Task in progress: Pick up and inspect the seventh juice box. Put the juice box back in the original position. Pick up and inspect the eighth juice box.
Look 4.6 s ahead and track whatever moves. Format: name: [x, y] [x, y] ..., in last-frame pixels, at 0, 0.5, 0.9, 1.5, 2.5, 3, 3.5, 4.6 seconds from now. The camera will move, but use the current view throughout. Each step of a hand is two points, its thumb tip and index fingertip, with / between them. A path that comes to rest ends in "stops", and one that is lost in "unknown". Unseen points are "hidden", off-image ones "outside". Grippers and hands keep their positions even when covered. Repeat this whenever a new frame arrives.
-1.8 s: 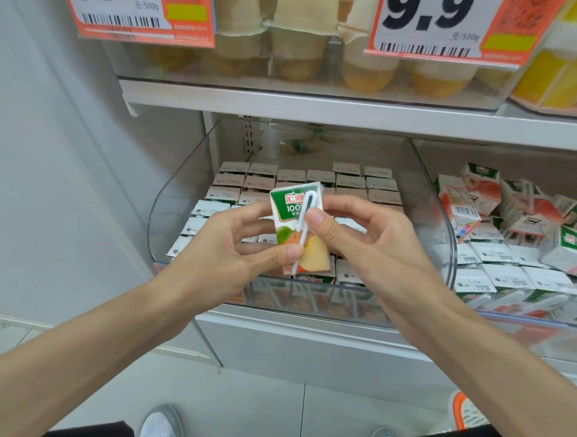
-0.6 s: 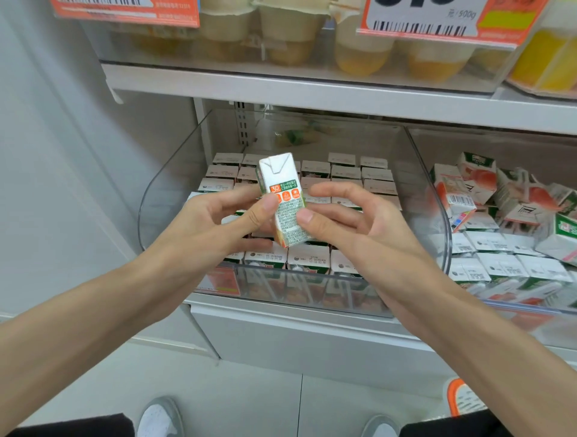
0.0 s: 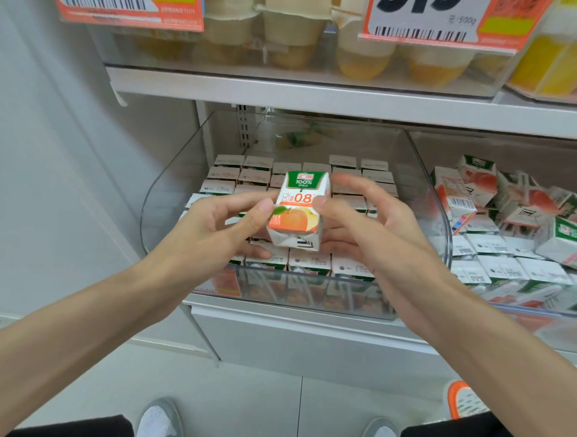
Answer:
peach juice box with straw: [299, 210] [312, 208] [306, 194] [289, 201] [412, 220] [395, 246] [402, 242] hidden
apple juice box with straw: hidden hidden hidden hidden [352, 241] [352, 241] [360, 229] [281, 224]
left hand: [268, 207]/[294, 201] [279, 205]/[297, 175] [281, 227]/[294, 181] [281, 235]/[274, 194] [349, 244]/[356, 223] [347, 252]/[349, 232] [358, 235]/[360, 211] [255, 215]/[289, 198]
right hand: [315, 202]/[323, 177] [334, 220]/[304, 195] [308, 217]/[299, 203] [297, 245]/[294, 201] [412, 210]/[400, 179] [391, 239]/[373, 231] [365, 238]/[360, 214] [303, 212]/[307, 222]

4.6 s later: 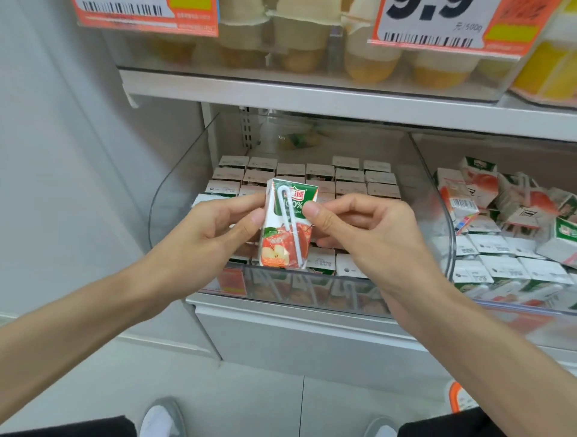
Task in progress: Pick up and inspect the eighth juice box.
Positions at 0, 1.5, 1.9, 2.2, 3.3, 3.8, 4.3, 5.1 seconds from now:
apple juice box with straw: [288, 224] [290, 213] [298, 199] [292, 200] [283, 213] [286, 207] [286, 209] [292, 207]
left hand: [263, 215]/[296, 198] [274, 225]/[278, 206] [266, 208]/[279, 195] [269, 213]/[285, 191] [267, 219]/[284, 198] [269, 208]/[283, 199] [268, 220]/[275, 198] [276, 217]/[294, 190]
right hand: [310, 212]/[313, 222] [317, 207]/[314, 212] [318, 202]/[319, 199] [315, 211]/[313, 211] [310, 224]/[312, 215] [301, 218]/[305, 202] [298, 229]/[302, 213] [310, 210]/[304, 198]

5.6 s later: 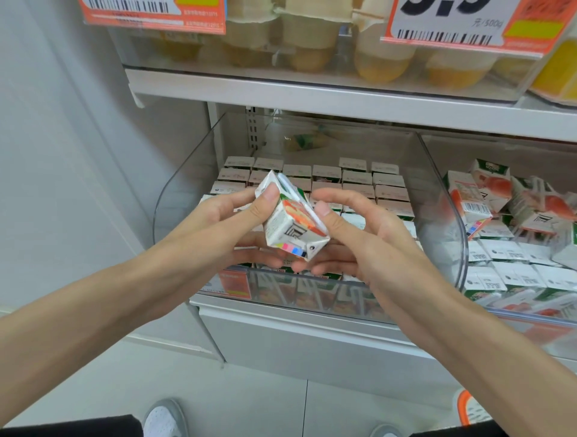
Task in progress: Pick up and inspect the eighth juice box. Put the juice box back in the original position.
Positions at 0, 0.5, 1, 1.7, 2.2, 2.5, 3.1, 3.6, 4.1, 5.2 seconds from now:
apple juice box with straw: [292, 217] [288, 201] [288, 208] [302, 208] [296, 198] [294, 207] [294, 202] [312, 205] [372, 223] [360, 240]
left hand: [275, 192]/[300, 207] [262, 185]/[287, 212] [276, 219]/[295, 186] [288, 220]/[305, 169] [289, 212]/[287, 163] [295, 236]/[291, 179] [285, 233]/[294, 179] [304, 247]/[307, 164] [348, 238]/[353, 172] [316, 249]/[323, 232]
right hand: [319, 206]/[310, 198] [302, 236]/[304, 195] [317, 223]/[310, 214] [336, 198]/[321, 222] [313, 230]/[315, 190] [306, 242]/[307, 184] [315, 217]/[308, 188] [311, 228]/[317, 183] [382, 216]/[376, 184] [324, 246]/[325, 224]

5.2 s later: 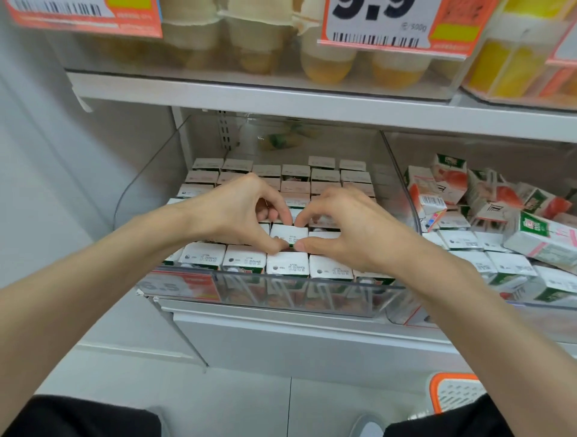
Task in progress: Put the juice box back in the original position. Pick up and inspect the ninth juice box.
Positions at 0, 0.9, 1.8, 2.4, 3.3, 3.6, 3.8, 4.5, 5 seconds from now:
apple juice box with straw: [288, 236] [273, 212] [260, 214] [253, 211] [259, 211] [265, 205] [266, 205] [259, 208] [256, 210]
left hand: [284, 248]/[290, 231] [261, 204]/[276, 192] [249, 219]/[276, 210] [241, 213]/[247, 208] [240, 223]/[248, 196] [236, 212]/[252, 195] [240, 217]/[249, 192] [252, 219]/[258, 207] [242, 216]/[247, 207]
right hand: [290, 244]/[292, 223] [293, 225]/[299, 206] [273, 210]/[269, 212] [276, 217]/[264, 216] [272, 219]/[283, 211] [285, 210]/[288, 203] [289, 211]/[282, 209] [272, 224]/[271, 203] [262, 223]/[260, 214]

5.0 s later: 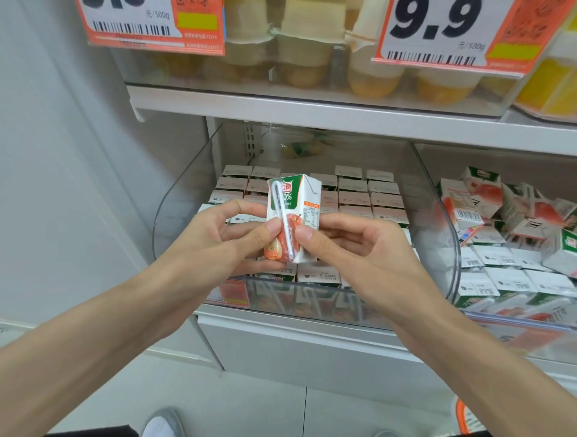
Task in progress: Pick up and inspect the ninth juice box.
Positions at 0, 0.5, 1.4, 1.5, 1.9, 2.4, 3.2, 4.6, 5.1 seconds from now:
left hand: [279, 224]/[282, 215] [279, 219]/[271, 175] [288, 218]/[281, 198] [284, 221]/[298, 221] [269, 225]/[287, 205] [274, 219]/[282, 220] [276, 221]/[287, 213] [279, 225]/[281, 204] [284, 240]/[283, 191]
right hand: [301, 233]/[296, 224] [319, 219]/[307, 206] [317, 213]/[310, 197] [318, 214]/[314, 197] [317, 224]/[308, 218] [299, 243]/[310, 220] [308, 237]/[312, 220] [299, 256]/[312, 200] [308, 215]/[284, 200]

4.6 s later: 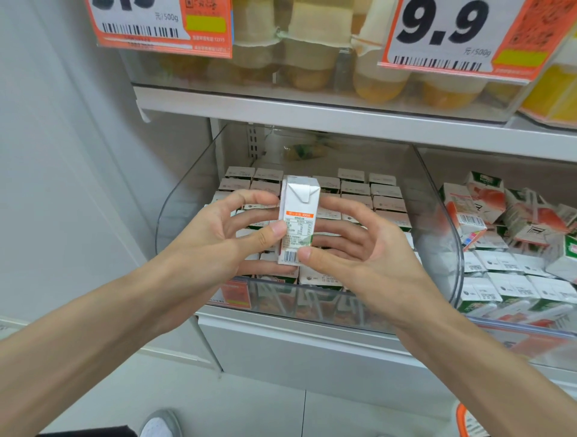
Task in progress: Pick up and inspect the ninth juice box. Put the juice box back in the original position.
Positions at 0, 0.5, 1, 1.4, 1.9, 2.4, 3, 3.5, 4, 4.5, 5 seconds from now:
apple juice box with straw: [298, 221] [296, 211] [309, 217] [303, 227] [300, 234] [315, 237] [298, 229] [310, 222] [325, 238] [319, 246] [319, 246]
left hand: [282, 227]/[284, 206] [286, 242]/[287, 193] [287, 240]/[287, 196] [286, 248]/[293, 216] [290, 247]/[290, 216] [297, 208]/[311, 191] [281, 205]/[307, 206] [301, 250]/[305, 207] [273, 245]/[282, 230] [278, 250]/[285, 225] [242, 255]/[256, 213]
right hand: [301, 258]/[315, 203] [312, 217]/[288, 202] [309, 242]/[313, 217] [303, 253]/[305, 210] [303, 253]/[305, 210] [327, 204]/[318, 213] [326, 207]/[314, 219] [322, 239]/[319, 198] [328, 251]/[329, 221] [314, 251]/[311, 228] [286, 255]/[288, 229]

